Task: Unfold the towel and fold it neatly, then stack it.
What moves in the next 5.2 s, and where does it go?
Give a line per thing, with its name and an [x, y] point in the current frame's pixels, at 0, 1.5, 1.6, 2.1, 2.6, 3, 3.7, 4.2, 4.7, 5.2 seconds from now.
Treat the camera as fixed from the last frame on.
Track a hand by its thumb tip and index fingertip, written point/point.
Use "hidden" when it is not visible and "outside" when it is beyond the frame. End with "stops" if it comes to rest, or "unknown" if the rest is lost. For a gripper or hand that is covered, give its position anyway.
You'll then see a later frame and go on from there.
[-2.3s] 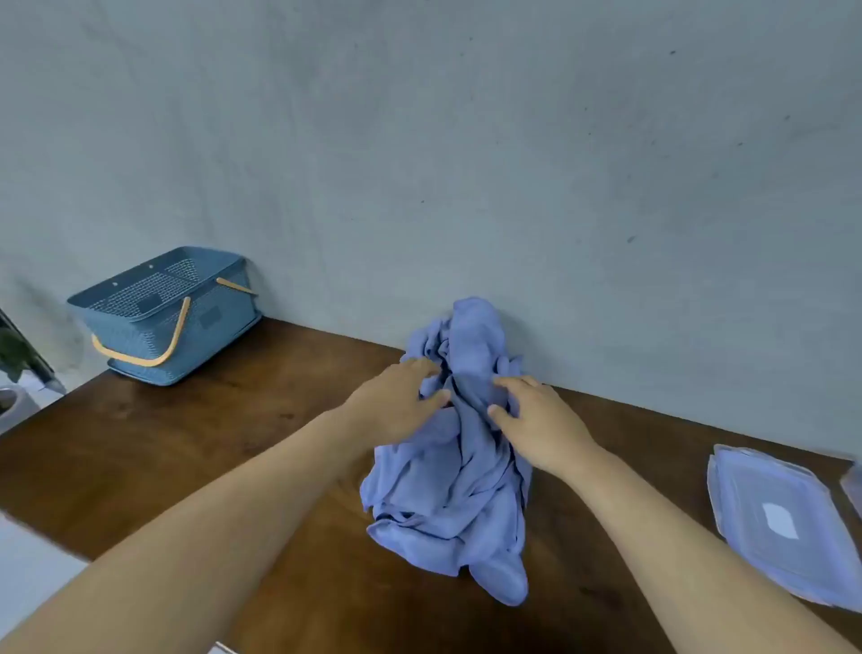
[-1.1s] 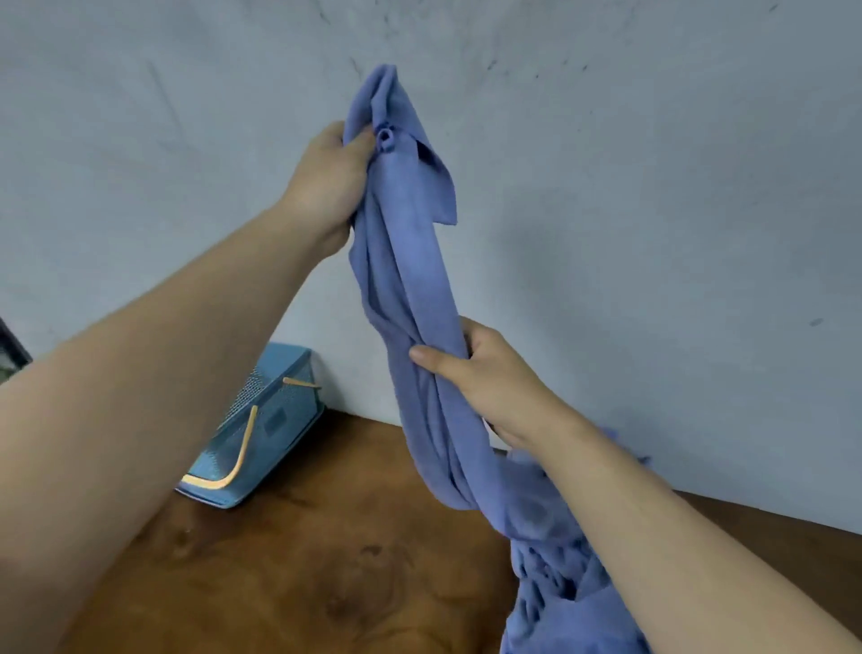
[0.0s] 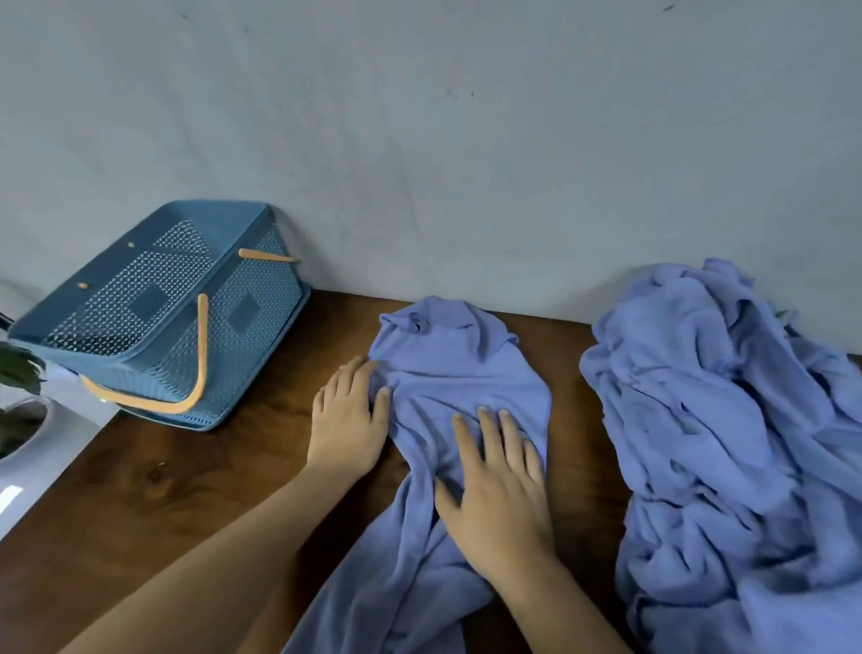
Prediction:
blue yoga fitness towel: [434, 458] [368, 556] [367, 568] [352, 606] [403, 524] [388, 536] [417, 517] [401, 550] [400, 544] [404, 532]
left hand: [385, 390]/[375, 364] [299, 613]/[320, 606] [289, 604]/[294, 617] [263, 543]/[254, 592] [367, 468]/[389, 432] [339, 442]/[356, 421] [310, 466]/[364, 469] [302, 470]/[331, 472] [340, 481]/[377, 449] [349, 417]/[364, 407]
right hand: [433, 479]/[458, 419] outside outside outside [425, 581]/[442, 513] [425, 622]/[447, 543] [457, 445]/[471, 403] [500, 424]/[499, 412] [440, 453]/[471, 413] [496, 372]/[501, 399]

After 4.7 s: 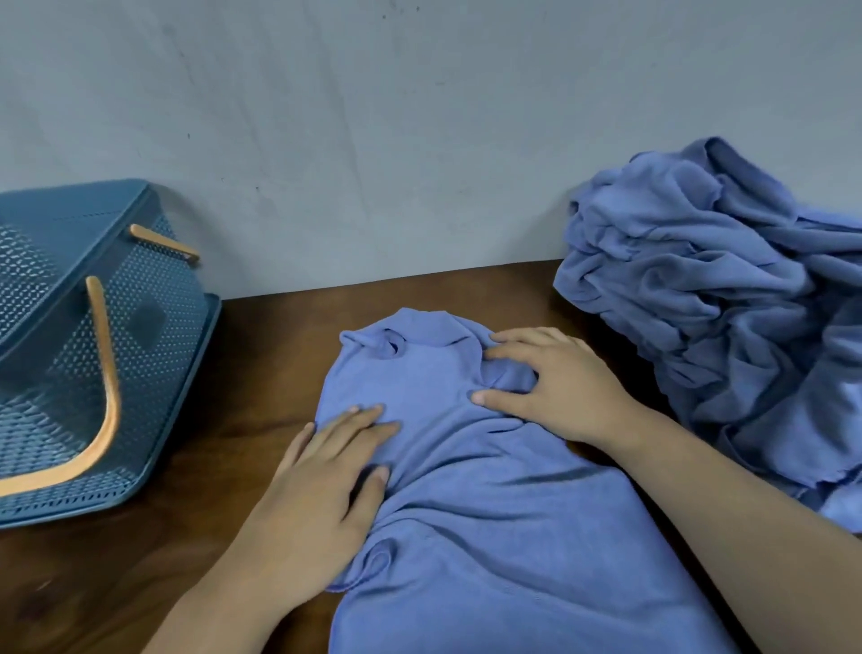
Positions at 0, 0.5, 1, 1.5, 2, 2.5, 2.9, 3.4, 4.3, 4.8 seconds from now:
blue yoga fitness towel: [471, 512] [466, 501] [441, 453] [441, 449] [443, 461] [458, 468] [479, 540] [494, 584] [511, 645] outside
left hand: [379, 464]/[401, 420] [364, 383]/[372, 374] [346, 302]/[348, 315] [370, 330]/[366, 315] [367, 327]/[356, 304] [301, 368]/[315, 368] [319, 578]/[305, 598] outside outside outside
right hand: [476, 394]/[482, 353] [499, 298]/[511, 323] [505, 263]/[510, 286] [514, 281]/[511, 248] [479, 299]/[474, 278] [544, 335]/[527, 326] [623, 486]/[604, 487] [654, 571]/[647, 584] [669, 648]/[645, 619] outside

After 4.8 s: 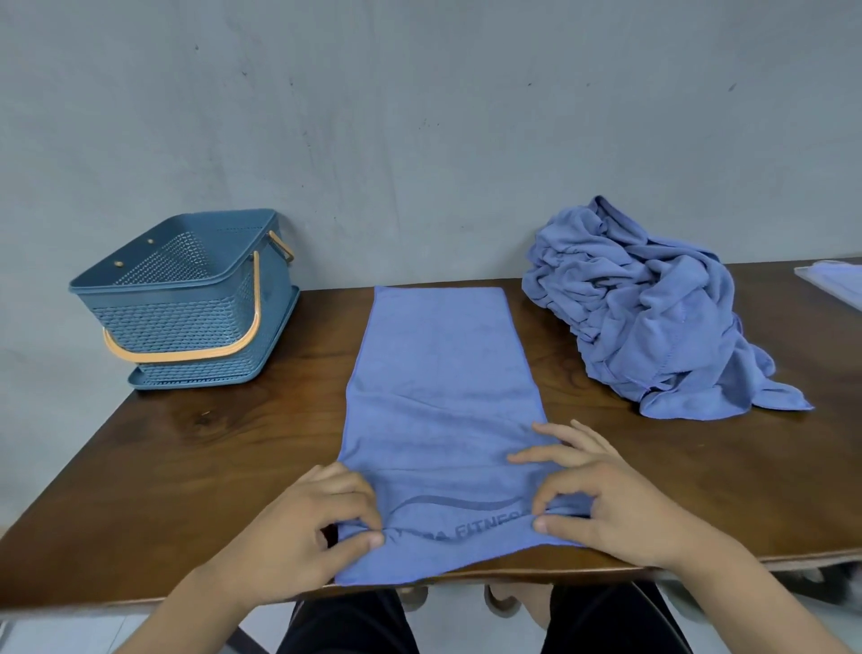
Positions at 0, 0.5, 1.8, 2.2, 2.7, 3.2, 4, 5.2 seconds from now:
blue yoga fitness towel: [444, 418] [445, 418] [453, 395] [462, 415] [458, 419] [457, 418] [458, 418] [460, 409]
left hand: [383, 535]/[376, 537] [353, 464]/[351, 477] [452, 392]/[460, 371] [461, 421]/[472, 396] [380, 363]/[386, 355] [373, 360]/[377, 360] [378, 365]/[381, 364] [389, 350]/[396, 330]
right hand: [531, 523]/[535, 520] [534, 435]/[536, 450] [457, 360]/[446, 338] [467, 386]/[453, 360] [525, 358]/[517, 350] [523, 358]/[528, 354] [510, 348]/[507, 325] [516, 335]/[515, 329]

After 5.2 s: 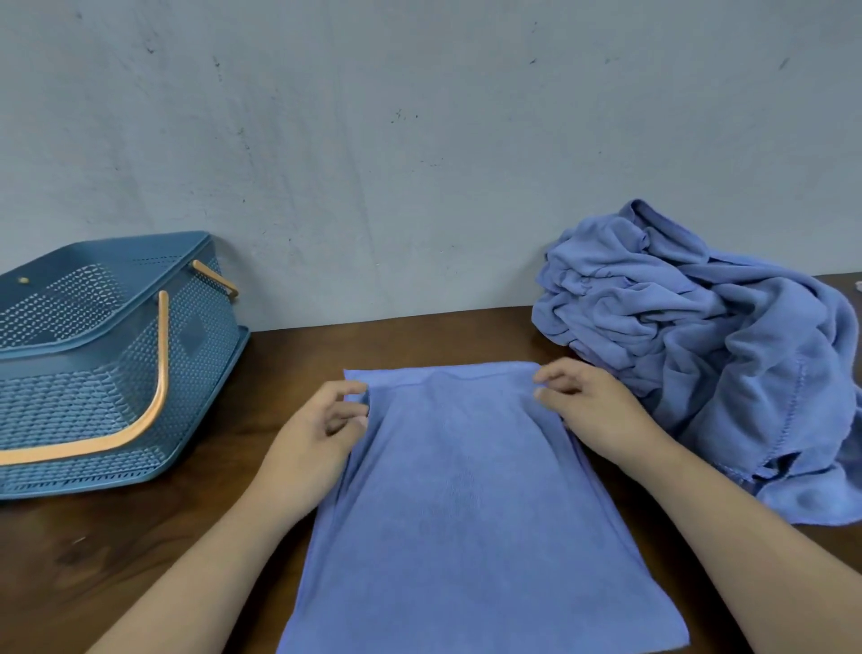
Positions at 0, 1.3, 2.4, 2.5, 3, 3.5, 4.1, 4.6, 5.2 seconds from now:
blue yoga fitness towel: [465, 506] [465, 489] [457, 487] [456, 487] [456, 485] [455, 480] stops
left hand: [360, 421]/[368, 392] [355, 389]/[358, 365] [343, 386]/[347, 353] [362, 394]/[348, 364] [348, 399]/[358, 387] [356, 376]/[362, 356] [366, 412]/[364, 377] [364, 412]/[366, 388] [353, 411]/[359, 379]
right hand: [536, 389]/[534, 381] [552, 389]/[541, 361] [500, 405]/[494, 369] [500, 405]/[494, 368] [500, 406]/[493, 368] [499, 406]/[494, 369] [488, 379]/[481, 363] [447, 355]/[447, 357] [460, 343]/[450, 342]

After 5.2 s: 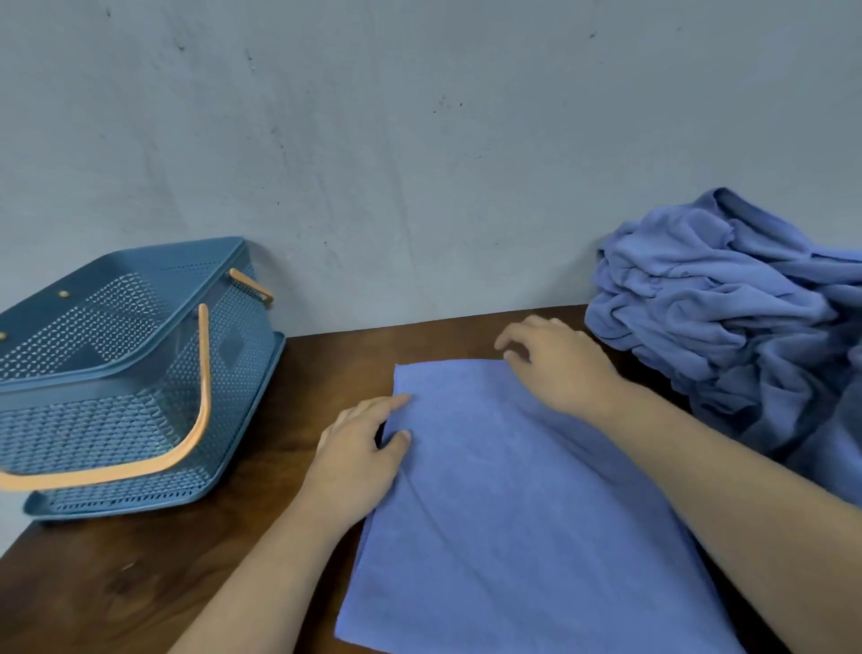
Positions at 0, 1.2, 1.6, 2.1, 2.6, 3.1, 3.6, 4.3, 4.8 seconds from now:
blue yoga fitness towel: [519, 499] [517, 493] [518, 497] [524, 508] [528, 539] [536, 552] [540, 541] [556, 553] [548, 494]
left hand: [401, 427]/[405, 391] [369, 535]/[367, 518] [431, 486]/[439, 451] [513, 543]/[486, 453] [536, 653]/[523, 545] outside outside/[538, 649] outside [379, 477]/[382, 452]
right hand: [511, 351]/[499, 349] [552, 409]/[556, 368] [545, 423]/[544, 383] [552, 518]/[547, 437] outside/[569, 582] outside outside outside [733, 465]/[710, 438]

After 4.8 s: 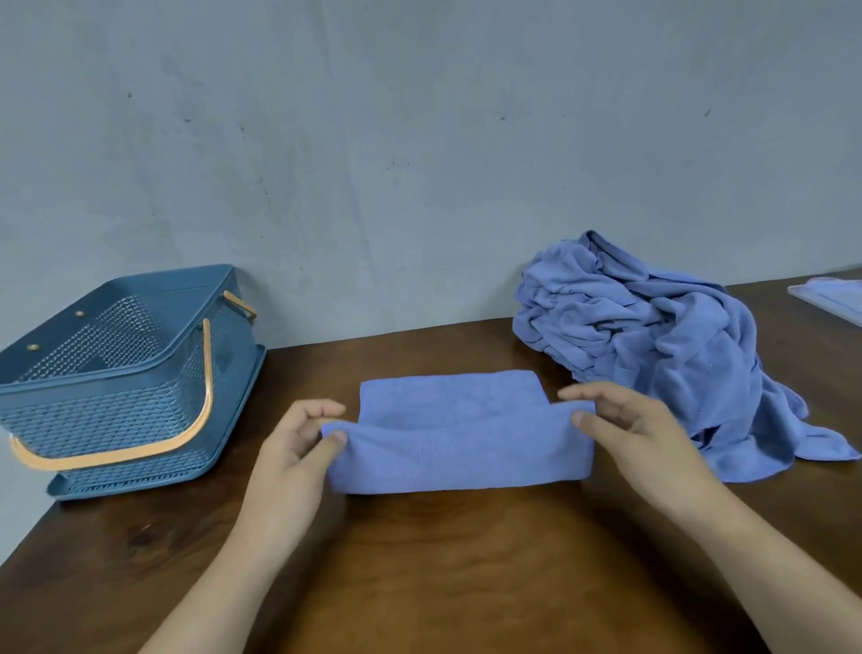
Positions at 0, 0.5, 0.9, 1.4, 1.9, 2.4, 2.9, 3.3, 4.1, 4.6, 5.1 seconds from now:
blue yoga fitness towel: [458, 438] [454, 419] [456, 416] [453, 417] [457, 420] [455, 417] [447, 419] [467, 417] [465, 471] [465, 474] [485, 462]
left hand: [345, 434]/[346, 416] [375, 400]/[386, 394] [375, 398]/[382, 378] [380, 393]/[375, 355] [379, 395]/[370, 374] [451, 433]/[434, 386] [395, 447]/[386, 393] [479, 414]/[476, 377] [485, 468]/[476, 411] [485, 465]/[475, 410] [463, 463]/[460, 421]
right hand: [574, 414]/[559, 396] [523, 393]/[518, 395] [534, 389]/[520, 362] [515, 393]/[514, 363] [523, 391]/[526, 373] [469, 429]/[472, 383] [499, 441]/[503, 378] [498, 441]/[503, 377] [511, 420]/[523, 417] [523, 418]/[514, 392] [545, 427]/[530, 395]

